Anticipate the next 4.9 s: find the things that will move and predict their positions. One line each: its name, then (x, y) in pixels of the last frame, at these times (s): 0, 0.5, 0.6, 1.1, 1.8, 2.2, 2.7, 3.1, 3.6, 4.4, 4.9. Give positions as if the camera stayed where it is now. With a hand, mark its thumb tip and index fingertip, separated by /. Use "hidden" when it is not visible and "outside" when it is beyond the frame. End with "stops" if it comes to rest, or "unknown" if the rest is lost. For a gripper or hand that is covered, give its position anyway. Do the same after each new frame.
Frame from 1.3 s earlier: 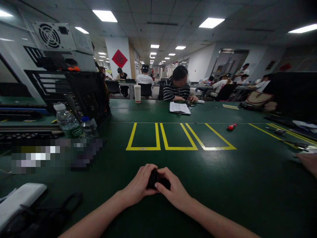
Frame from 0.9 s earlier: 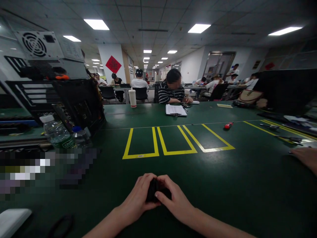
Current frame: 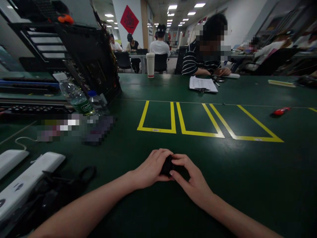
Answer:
right hand: (174, 171)/(170, 164) (173, 173)/(170, 165) (173, 171)/(172, 163) (173, 171)/(171, 164) (172, 170)/(171, 156) (173, 171)/(171, 160) (173, 171)/(170, 161) (173, 173)/(170, 160) (173, 172)/(171, 160) (174, 171)/(171, 160) (175, 171)/(173, 162)

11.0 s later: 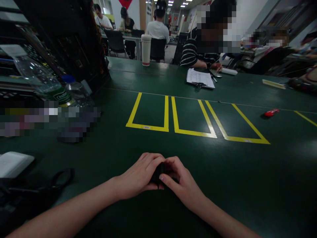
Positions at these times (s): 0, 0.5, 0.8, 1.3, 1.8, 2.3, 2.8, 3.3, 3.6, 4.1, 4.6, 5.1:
right hand: (161, 175)/(161, 167) (162, 175)/(160, 169) (161, 182)/(161, 173) (161, 180)/(161, 173) stops

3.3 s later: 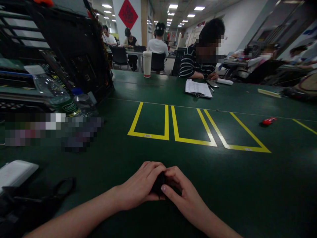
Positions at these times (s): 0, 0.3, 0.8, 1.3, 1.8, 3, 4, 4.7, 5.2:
left hand: (161, 200)/(169, 171) (161, 199)/(168, 171) (162, 200)/(169, 171) (162, 200)/(169, 171) (162, 200)/(169, 172) (162, 202)/(168, 173) (161, 206)/(167, 179) (162, 203)/(168, 176) (162, 201)/(168, 174)
right hand: (163, 188)/(163, 181) (163, 189)/(163, 179) (162, 186)/(162, 176) (162, 189)/(162, 180) (163, 188)/(164, 180) (162, 190)/(163, 176) (160, 199)/(164, 187) (164, 190)/(163, 186) (163, 194)/(161, 184)

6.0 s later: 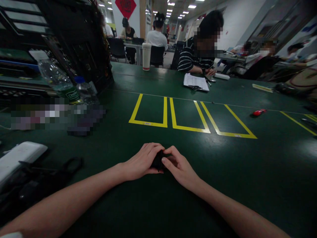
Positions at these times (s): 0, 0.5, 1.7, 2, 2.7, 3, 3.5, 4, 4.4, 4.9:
right hand: (163, 160)/(161, 158) (163, 162)/(162, 157) (162, 163)/(162, 157) (162, 167)/(160, 158) (162, 164)/(162, 158) (162, 161)/(162, 153) (162, 162)/(163, 153) (163, 162)/(163, 154) (164, 164)/(163, 158) (163, 165)/(162, 157)

